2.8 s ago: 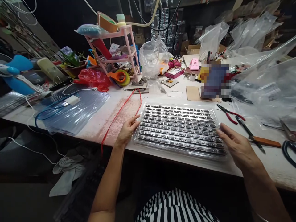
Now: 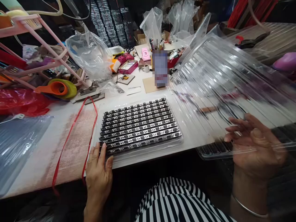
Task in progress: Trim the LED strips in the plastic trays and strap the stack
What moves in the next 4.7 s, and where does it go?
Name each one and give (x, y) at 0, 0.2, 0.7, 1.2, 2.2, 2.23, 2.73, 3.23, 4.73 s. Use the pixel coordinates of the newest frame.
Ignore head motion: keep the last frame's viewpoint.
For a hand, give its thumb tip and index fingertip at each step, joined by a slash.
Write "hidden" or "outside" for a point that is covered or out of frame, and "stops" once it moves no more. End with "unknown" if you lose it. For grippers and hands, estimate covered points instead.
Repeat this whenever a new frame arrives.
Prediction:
plastic tray of black LED strips: (140, 126) (140, 126) (140, 126) (140, 126) (149, 141) (149, 141) (135, 122) (142, 131) (154, 134)
clear ribbed plastic tray: (229, 96) (230, 95) (169, 115) (146, 124) (149, 139) (149, 139) (136, 127) (143, 135) hidden
clear ribbed plastic tray: hidden hidden hidden hidden hidden hidden (137, 118) (144, 128) (40, 153)
left hand: (112, 157)/(105, 143) (112, 157)/(104, 143) (75, 172)/(78, 150) (92, 146)/(95, 135) (105, 169)/(104, 157) (104, 169)/(104, 157) (77, 113)/(88, 121) (101, 133)/(106, 129) (39, 181)/(0, 193)
right hand: (254, 131)/(247, 116) (255, 133)/(248, 117) (200, 109)/(204, 91) (170, 107)/(172, 98) (181, 120)/(172, 109) (181, 120)/(172, 109) (168, 101)/(172, 109) (175, 123)/(174, 121) (187, 120)/(183, 112)

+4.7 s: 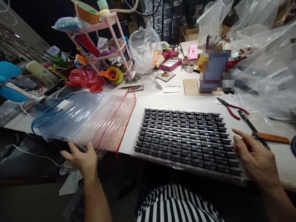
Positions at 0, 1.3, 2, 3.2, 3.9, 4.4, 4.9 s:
plastic tray of black LED strips: (186, 139) (179, 136) (184, 137) (184, 138) (185, 139) (182, 138) (183, 137)
left hand: (93, 141)/(74, 138) (144, 140)/(139, 124) (155, 157)/(146, 134) (174, 161)/(170, 138) (150, 155)/(132, 131) (150, 155)/(135, 130) (88, 150)/(66, 152)
right hand: (239, 140)/(234, 129) (235, 137)/(227, 128) (233, 138)/(227, 130) (234, 138)/(226, 129) (236, 147)/(231, 133) (231, 143)/(231, 130) (232, 143)/(233, 130)

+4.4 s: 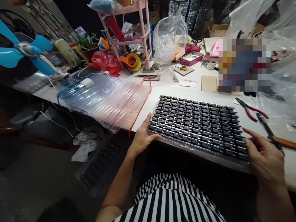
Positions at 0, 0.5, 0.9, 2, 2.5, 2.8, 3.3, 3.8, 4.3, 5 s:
clear ribbed plastic tray: (111, 100) (110, 101) (107, 98) (140, 95) (152, 97) (151, 97) (151, 96) (150, 96) (149, 95) (146, 98)
orange-handled knife: (284, 143) (284, 143) (284, 143) hidden (291, 143) (245, 131) (177, 114) (163, 113) (162, 113) (286, 128)
left hand: (162, 136)/(151, 112) (105, 122)/(88, 120) (106, 121)/(97, 120) (132, 107)/(131, 107) (140, 125)/(140, 120) (157, 141)/(160, 131) (156, 138)/(160, 130) (155, 138)/(160, 130) (155, 138)/(160, 130) (130, 119)/(129, 116)
right hand: (244, 139)/(246, 128) (245, 139)/(248, 128) (246, 139)/(245, 129) (288, 137)/(278, 130) (295, 147)/(292, 146) unknown

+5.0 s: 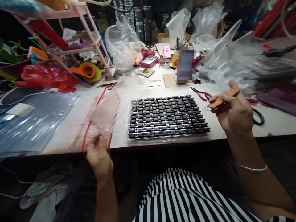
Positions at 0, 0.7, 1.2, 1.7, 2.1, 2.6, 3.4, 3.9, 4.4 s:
plastic tray of black LED strips: (166, 117) (166, 117) (166, 117) (166, 117) (172, 119) (172, 119) (193, 136) (216, 142) (271, 179)
clear ribbed plastic tray: (118, 108) (120, 102) (109, 107) (173, 117) (172, 118) (171, 117) (193, 135) (217, 141) (272, 178)
orange-handled knife: (222, 101) (221, 114) (215, 114) hidden hidden hidden (214, 109) stops
left hand: (105, 137)/(102, 134) (94, 124)/(100, 123) (104, 122)/(99, 117) (122, 123)/(116, 118) (126, 120)/(125, 119) (130, 112)/(130, 108) (161, 110)/(157, 107) (214, 139)/(199, 129) (259, 176)/(245, 174)
right hand: (220, 97)/(227, 81) (233, 108)/(234, 102) (226, 106)/(222, 102) (221, 100)/(204, 96) (202, 107)/(200, 107) (200, 105)/(198, 103) (243, 142)/(232, 136) (276, 158)/(257, 151) outside

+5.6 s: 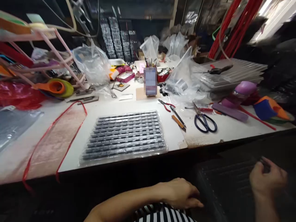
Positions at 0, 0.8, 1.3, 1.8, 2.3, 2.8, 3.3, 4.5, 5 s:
black pen: (178, 117) (178, 117) (178, 117) (178, 117) (175, 113) (185, 128) (182, 126) (181, 129) (181, 130)
small white paper label: hidden hidden hidden (154, 125) (158, 128) (162, 130) (162, 131) hidden (161, 131)
left hand: (206, 208)/(204, 203) (148, 151)/(149, 133) (147, 149)/(148, 133) (144, 139)/(147, 129) (161, 145)/(157, 131) (164, 152)/(162, 134) (164, 150)/(162, 133) unknown
right hand: (260, 160)/(263, 149) (159, 101)/(162, 98) (151, 104)/(153, 101) (161, 130)/(153, 130) (176, 116)/(176, 117) (172, 123)/(177, 124) (164, 125)/(167, 128) (163, 128)/(165, 131) (163, 128)/(165, 131)

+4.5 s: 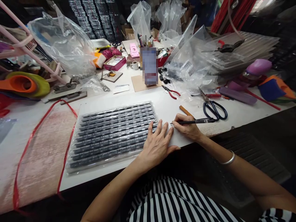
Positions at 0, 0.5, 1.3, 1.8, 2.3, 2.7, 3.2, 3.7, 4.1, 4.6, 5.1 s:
black pen: (193, 121) (194, 123) (194, 123) (193, 122) (199, 117) (198, 120) (197, 121) (197, 122) (196, 121) (197, 122) (194, 122)
right hand: (174, 122)/(177, 126) (174, 123)/(177, 126) (174, 122)/(178, 126) (175, 122)/(179, 126) (178, 117)/(178, 117) (177, 122)/(180, 124) (176, 122)/(179, 126) (177, 123)/(179, 126) (177, 122)/(180, 126) (177, 122)/(181, 126) (174, 125)/(176, 128)

